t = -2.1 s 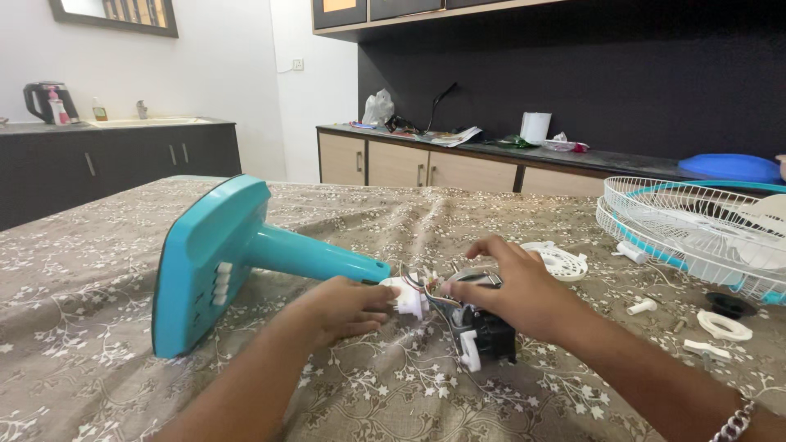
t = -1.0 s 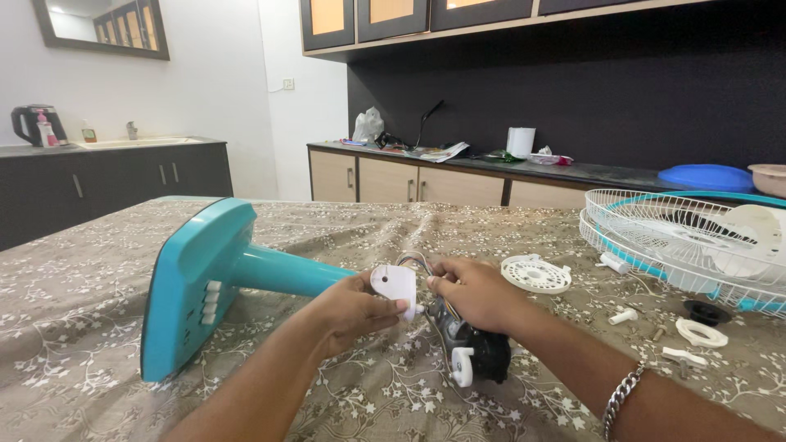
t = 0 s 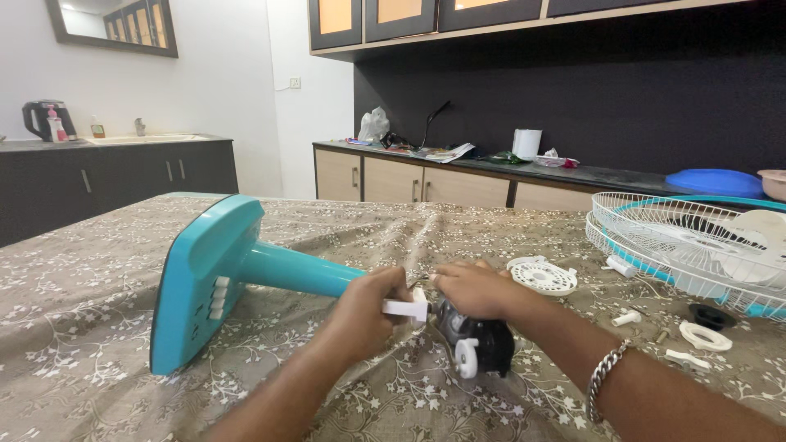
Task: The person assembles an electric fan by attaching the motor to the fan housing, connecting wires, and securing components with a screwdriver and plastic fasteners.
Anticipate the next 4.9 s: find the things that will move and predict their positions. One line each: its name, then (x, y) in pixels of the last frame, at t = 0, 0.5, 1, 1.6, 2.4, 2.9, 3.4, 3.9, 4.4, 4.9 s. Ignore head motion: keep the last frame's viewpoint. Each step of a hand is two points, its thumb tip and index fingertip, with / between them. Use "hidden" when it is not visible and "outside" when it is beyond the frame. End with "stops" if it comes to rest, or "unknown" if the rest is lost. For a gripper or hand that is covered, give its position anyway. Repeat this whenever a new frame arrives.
teal fan base with stand: (230, 273) (230, 273) (230, 273) (231, 271) (192, 270) (208, 266) (203, 268) (205, 284) (196, 284) (196, 283)
grey and black fan motor: (475, 336) (479, 328) (473, 330) (462, 330) (479, 306) (483, 297) (475, 306) (470, 327) stops
white plastic neck bracket: (407, 306) (412, 311) (399, 320) (390, 344) (406, 292) (416, 281) (411, 289) (416, 300) stops
left hand: (412, 323)/(404, 306) (407, 322)/(412, 306) (351, 305)/(326, 290) (337, 256)/(322, 268) (318, 250)/(335, 248) (346, 254)/(356, 264) (381, 268)/(382, 263) (389, 280)/(369, 252) (385, 280)/(373, 260) (368, 267)/(381, 269)
right hand: (442, 289)/(436, 284) (446, 286)/(439, 281) (460, 277)/(465, 301) (445, 328)/(462, 303) (470, 311)/(493, 270) (467, 311)/(502, 268) (460, 319)/(503, 274) (410, 276)/(415, 225) (401, 255)/(395, 252) (412, 261)/(389, 260)

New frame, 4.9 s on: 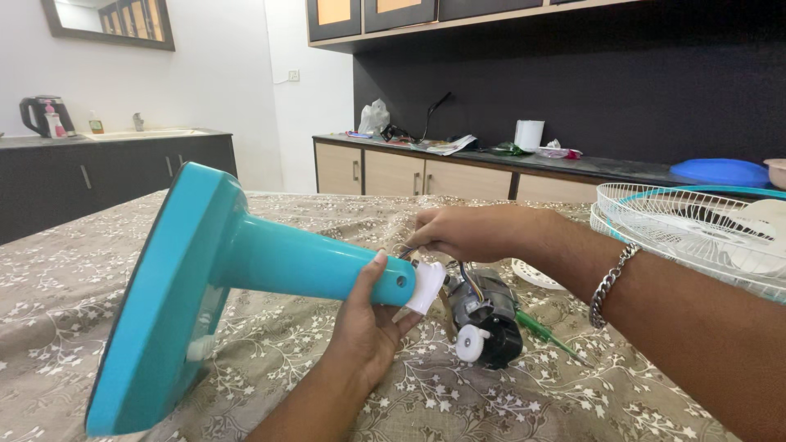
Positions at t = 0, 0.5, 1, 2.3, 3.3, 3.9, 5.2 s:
teal fan base with stand: (206, 275) (205, 268) (207, 268) (221, 265) (256, 240) (262, 235) (296, 246)
grey and black fan motor: (484, 317) (484, 317) (484, 317) (486, 311) (502, 285) (497, 285) (495, 293)
white plastic neck bracket: (426, 286) (419, 294) (421, 295) (421, 292) (434, 270) (426, 273) (424, 294)
left hand: (380, 258)/(392, 261) (377, 265)/(386, 271) (374, 265)/(387, 268) (382, 267)/(390, 274) (393, 243)/(399, 249) (381, 245)/(393, 250) (367, 265)/(382, 259)
right hand: (424, 252)/(400, 251) (422, 254)/(403, 253) (401, 265)/(389, 260) (471, 291)/(490, 272) (476, 296)/(508, 250) (470, 298)/(502, 252) (470, 325)/(512, 264)

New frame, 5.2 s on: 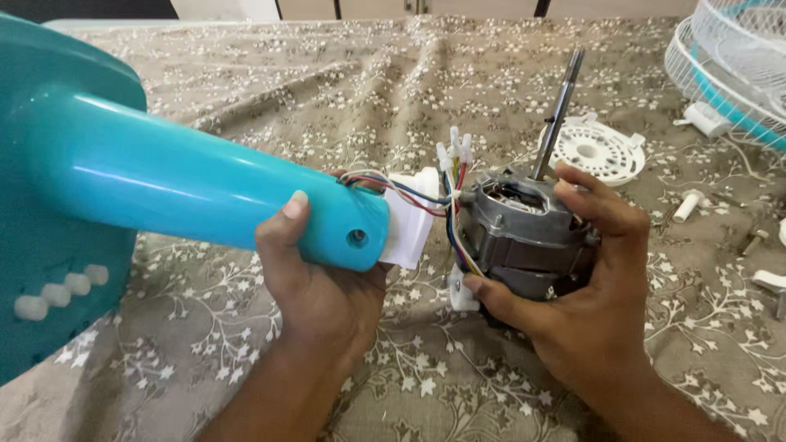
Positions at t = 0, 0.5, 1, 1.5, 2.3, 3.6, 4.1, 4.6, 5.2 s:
teal fan base with stand: (104, 184) (99, 196) (75, 227) (68, 211) (97, 180) (87, 165) (104, 170) (88, 187) (37, 202)
white plastic neck bracket: (409, 221) (438, 357) (436, 438) (387, 418) (391, 353) (389, 344) (383, 339) outside outside
small metal bolt: (753, 243) (753, 243) (753, 243) (753, 243) (753, 243) hidden (581, 259) (378, 241) (369, 281)
left hand: (292, 203)/(331, 177) (317, 218)/(357, 204) (354, 236)/(367, 227) (350, 225)/(366, 220) (352, 199)/(365, 199) (323, 182)/(365, 196) (319, 189)/(349, 198) (373, 259)/(336, 304) (369, 280)/(384, 247)
right hand: (477, 288)/(569, 197) (472, 312)/(535, 227) (482, 317)/(531, 230) (518, 269)/(524, 211) (639, 196)/(638, 176) (737, 216)/(724, 218) (601, 247)/(583, 232) (431, 233)/(424, 228) (417, 282)/(384, 291)

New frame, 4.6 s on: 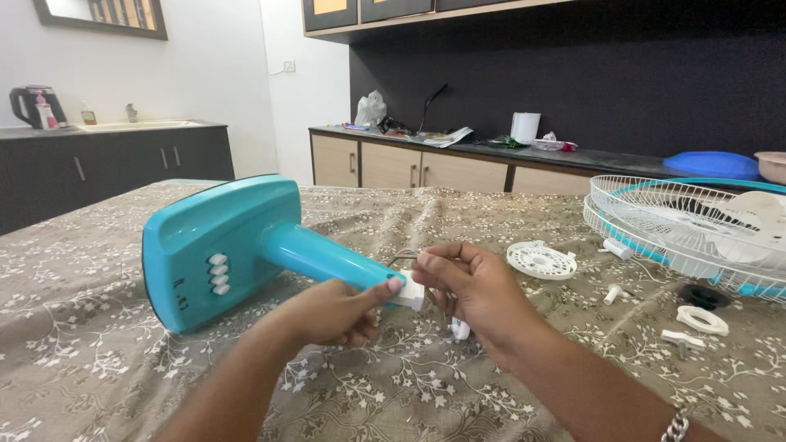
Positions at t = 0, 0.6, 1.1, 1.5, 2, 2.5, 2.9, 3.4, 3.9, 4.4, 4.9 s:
small metal bolt: (407, 257) (398, 285) (398, 295) (406, 296) (399, 294) stops
left hand: (398, 287)/(370, 332) (397, 295)/(404, 281) (395, 301)/(402, 287) (398, 297)/(404, 273) (395, 295)/(402, 275) (388, 290)/(393, 272) (390, 292)/(393, 274) (389, 292)/(392, 275) (389, 291)/(392, 273) (389, 291)/(388, 267) (402, 305)/(408, 282)
right hand: (429, 263)/(425, 265) (423, 294)/(404, 305) (416, 307)/(398, 319) (435, 289)/(416, 321) (415, 296)/(402, 310) (449, 285)/(414, 310) (458, 280)/(417, 301) (455, 282)/(423, 308) (444, 283)/(405, 314) (429, 294)/(408, 319) (410, 304)/(407, 314)

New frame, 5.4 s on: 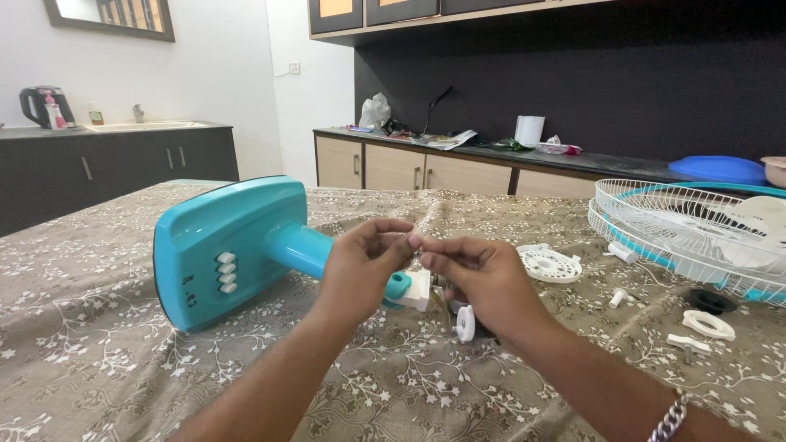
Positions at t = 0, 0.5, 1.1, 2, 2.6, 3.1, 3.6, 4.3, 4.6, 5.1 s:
small metal bolt: (416, 249) (427, 242) (424, 260) stops
left hand: (411, 242)/(410, 232) (427, 248)/(421, 237) (428, 267)/(426, 251) (435, 264)/(420, 254) (423, 256)/(420, 254) (427, 264)/(420, 258) (418, 263)/(417, 254) (418, 259)/(418, 250) (421, 263)/(422, 251) (419, 268)/(422, 252)
right hand: (433, 262)/(421, 251) (441, 242)/(431, 236) (442, 259)/(437, 255) (443, 271)/(438, 264) (444, 270)/(437, 258) (450, 259)/(443, 251) (440, 270)/(437, 243) (453, 252)/(446, 271) (450, 259)/(446, 265) (458, 253)/(448, 252)

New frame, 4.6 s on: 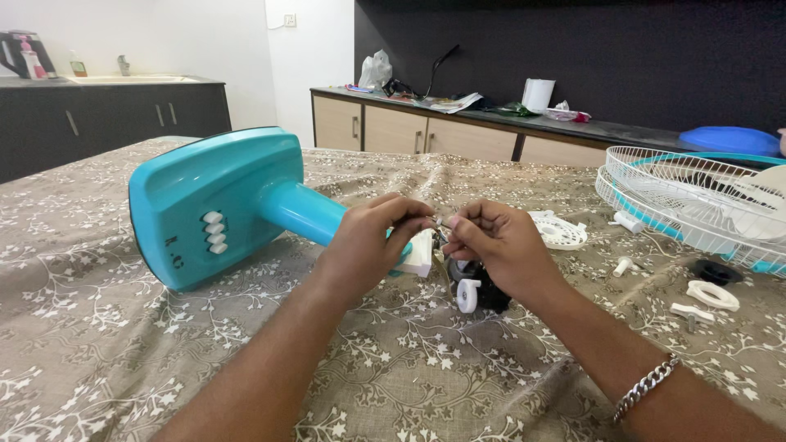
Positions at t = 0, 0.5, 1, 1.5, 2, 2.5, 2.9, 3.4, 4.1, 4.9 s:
left hand: (427, 224)/(429, 212) (425, 230)/(428, 214) (428, 232)/(432, 215) (430, 231)/(423, 222) (439, 234)/(428, 225) (438, 229)/(428, 223) (436, 234)/(427, 220) (435, 227)/(423, 233) (433, 230)/(423, 229) (431, 226)/(416, 230)
right hand: (457, 221)/(452, 228) (466, 215)/(455, 214) (453, 228)/(445, 225) (451, 238)/(448, 230) stops

